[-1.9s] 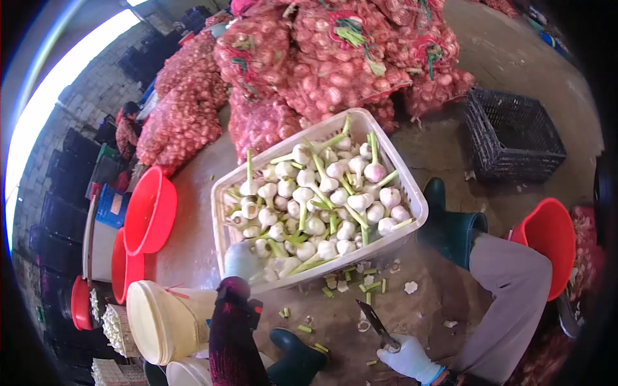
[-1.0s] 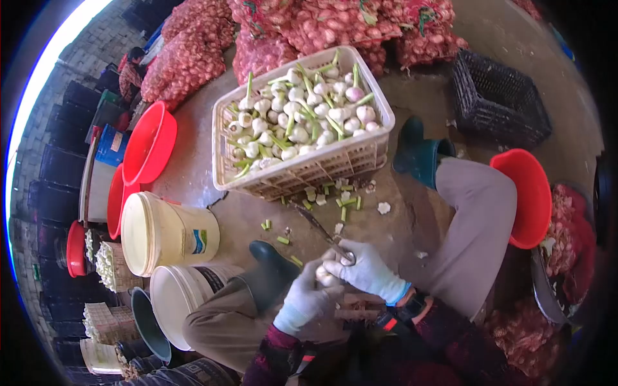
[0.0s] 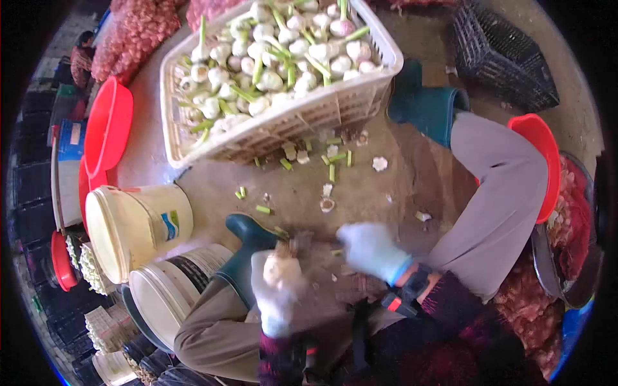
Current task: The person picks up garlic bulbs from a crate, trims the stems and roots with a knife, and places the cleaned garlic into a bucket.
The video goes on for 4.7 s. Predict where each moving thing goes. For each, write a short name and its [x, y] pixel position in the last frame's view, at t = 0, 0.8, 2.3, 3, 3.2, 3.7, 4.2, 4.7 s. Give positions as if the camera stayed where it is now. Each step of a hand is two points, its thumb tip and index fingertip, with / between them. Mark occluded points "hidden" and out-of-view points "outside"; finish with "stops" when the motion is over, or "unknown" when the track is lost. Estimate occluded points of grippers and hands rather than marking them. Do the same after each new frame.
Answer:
cleaver knife: [319, 253] [331, 219] [351, 199] [342, 192] [347, 194] [338, 195] [347, 194] [337, 189]
cream plastic bucket: [137, 230] [137, 230] [137, 230] [137, 230] [129, 226] [135, 200] [118, 209] [136, 217]
garlic bulb: [281, 269] [266, 246] [181, 261] [74, 255] [111, 238] [159, 260] [125, 237] hidden
left hand: [291, 272]/[280, 258] [278, 258]/[265, 226] [176, 257]/[177, 252] [77, 249]/[72, 250] [113, 236]/[112, 231] [165, 268]/[150, 253] [136, 245]/[125, 238] [90, 199]/[76, 183]
right hand: [352, 245]/[351, 240] [344, 250]/[346, 246] [368, 226]/[365, 225] [351, 230]/[354, 220] [357, 226]/[361, 219] [350, 225]/[353, 222] [353, 225]/[363, 222] [343, 225]/[353, 222]

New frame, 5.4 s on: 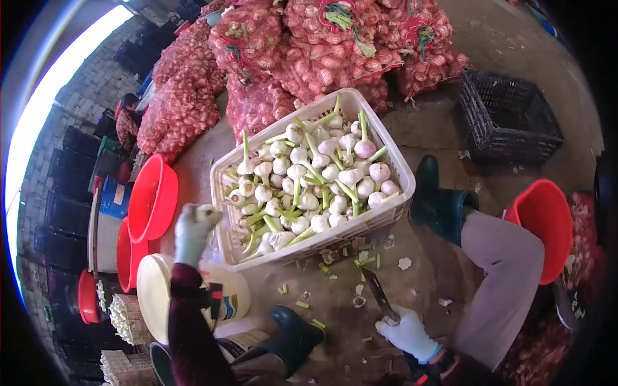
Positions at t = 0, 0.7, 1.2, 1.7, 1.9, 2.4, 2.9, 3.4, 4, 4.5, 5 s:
cleaver knife: [379, 293] [341, 370] [345, 345] [378, 312] [353, 312] [362, 301] [378, 288] [344, 343] [342, 362] [361, 314] [337, 351]
garlic bulb: [207, 214] [311, 362] [311, 353] [300, 340] [299, 340] hidden hidden hidden hidden hidden hidden
garlic bulb: [280, 239] [280, 239] [280, 239] [280, 239] [280, 239] [280, 239] [270, 226] [303, 333] [315, 352] [308, 365] [309, 352]
left hand: [218, 217]/[210, 215] [325, 367]/[311, 354] [325, 359]/[315, 349] [310, 348]/[300, 325] [295, 343]/[296, 329] [254, 245]/[257, 235] [267, 235]/[269, 214] [312, 354]/[297, 315] [337, 361]/[310, 342] [323, 373]/[302, 352] [330, 364]/[310, 344]
right hand: [378, 325]/[386, 325] [374, 365]/[377, 359] [374, 336]/[373, 333] [358, 339]/[369, 342] [360, 341]/[364, 344] [367, 333]/[369, 325] [373, 320]/[380, 320] [372, 348]/[377, 340] [373, 349]/[371, 346] [384, 326]/[383, 319] [368, 353]/[374, 345]

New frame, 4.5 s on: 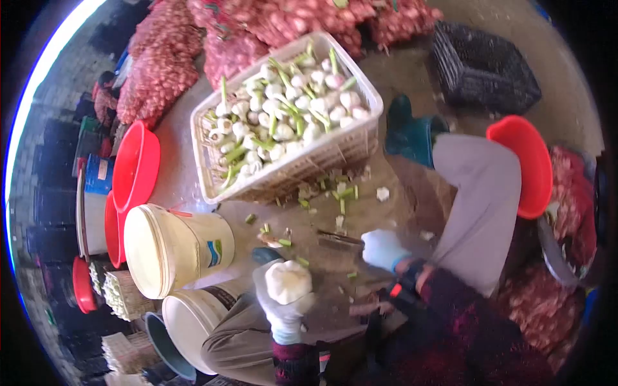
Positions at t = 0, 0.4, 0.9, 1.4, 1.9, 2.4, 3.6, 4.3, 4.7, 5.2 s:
cleaver knife: [342, 240] [318, 269] [347, 227] [351, 217] [355, 205] [364, 189] [331, 246] [332, 240] [338, 228] [347, 213]
garlic bulb: [288, 280] [288, 265] [288, 253] [178, 277] hidden hidden hidden hidden hidden hidden
garlic bulb: hidden hidden hidden hidden hidden [345, 248] [298, 277] [276, 256] [149, 280] hidden
left hand: [304, 287]/[281, 267] [310, 275]/[289, 256] [302, 269]/[291, 247] [176, 277]/[181, 257] [223, 173]/[222, 172] [345, 275]/[334, 251] [315, 284]/[296, 263] [277, 260]/[282, 262] [150, 250]/[149, 242] [244, 127]/[238, 126]
right hand: [366, 252]/[365, 246] [351, 270]/[355, 260] [352, 254]/[358, 254] [355, 253]/[358, 252] [352, 240]/[358, 242] [349, 235]/[346, 237] [357, 262]/[357, 255] [345, 269]/[349, 264] [347, 260]/[349, 255] [347, 238]/[352, 238]

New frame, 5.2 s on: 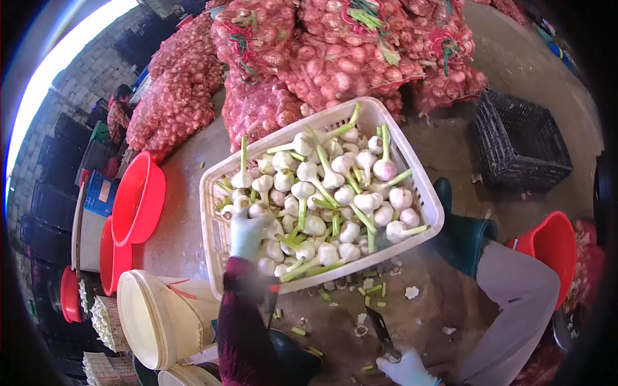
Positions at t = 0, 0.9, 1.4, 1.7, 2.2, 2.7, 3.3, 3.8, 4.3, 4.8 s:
cleaver knife: [381, 332] outside [370, 360] [358, 352] [363, 348] [376, 327] outside outside [371, 358] [367, 344]
garlic bulb: [259, 212] outside outside outside hidden hidden hidden hidden hidden hidden
garlic bulb: hidden hidden hidden hidden hidden [275, 280] outside outside outside [223, 384]
left hand: [267, 215]/[259, 209] outside outside/[302, 379] outside/[305, 381] [223, 276]/[215, 259] [276, 302]/[272, 276] outside outside/[325, 383] outside/[306, 380] [251, 384]/[242, 380]
right hand: [380, 360]/[384, 357] outside/[383, 385] [380, 381]/[387, 378] [370, 379]/[373, 373] [371, 375]/[377, 367] [379, 361]/[380, 351] outside [383, 383]/[380, 380] [376, 383]/[380, 381] [372, 378]/[371, 368]

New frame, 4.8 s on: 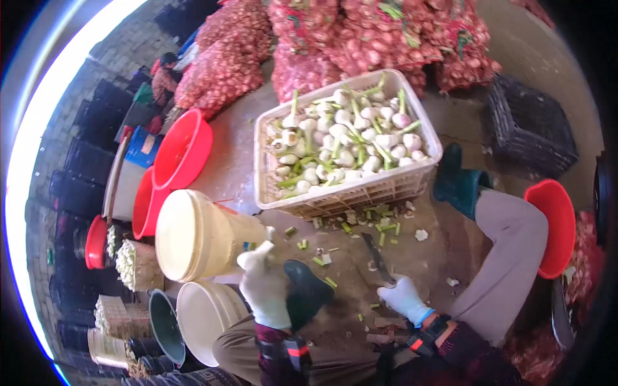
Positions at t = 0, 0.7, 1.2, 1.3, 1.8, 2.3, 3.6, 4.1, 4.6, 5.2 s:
cleaver knife: [377, 257] [369, 263] [370, 252] [375, 246] [406, 231] [404, 227] [400, 234] [406, 235] [424, 210] [364, 308]
garlic bulb: [252, 261] [324, 271] [309, 281] [313, 285] [356, 278] [352, 277] [195, 315] hidden hidden hidden
garlic bulb: hidden hidden hidden hidden hidden hidden hidden hidden [363, 221] [345, 289]
left hand: [276, 262]/[269, 258] [343, 288]/[319, 252] [321, 299]/[307, 263] [328, 302]/[310, 264] [368, 288]/[353, 261] [359, 285]/[352, 264] [142, 307]/[138, 299] [291, 187]/[287, 179] [341, 253]/[343, 240] [360, 307]/[339, 278]
right hand: [378, 290]/[378, 285] [373, 281]/[382, 285] [369, 282]/[377, 283] [363, 283]/[372, 284] [379, 273]/[381, 265] [377, 270]/[377, 257] [389, 268]/[397, 270] [392, 264]/[401, 265] [403, 236]/[392, 241] [398, 311]/[403, 303]

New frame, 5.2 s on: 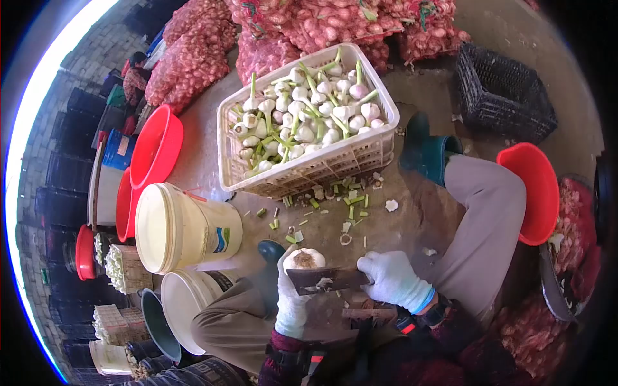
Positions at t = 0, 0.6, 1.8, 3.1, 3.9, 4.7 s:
cleaver knife: [326, 281] [325, 282] [335, 242] [352, 217] [321, 254] [323, 271]
garlic bulb: hidden hidden hidden [266, 171] [296, 239] [298, 259]
left hand: [320, 279]/[299, 251] [307, 269]/[299, 256] [315, 266]/[294, 242] [266, 169]/[268, 162] [310, 252]/[292, 226] [314, 271]/[295, 255]
right hand: [364, 283]/[367, 273] [357, 276]/[354, 269] [354, 261]/[360, 257] [350, 237]/[357, 236] [354, 262]/[361, 255] [359, 265]/[358, 261]

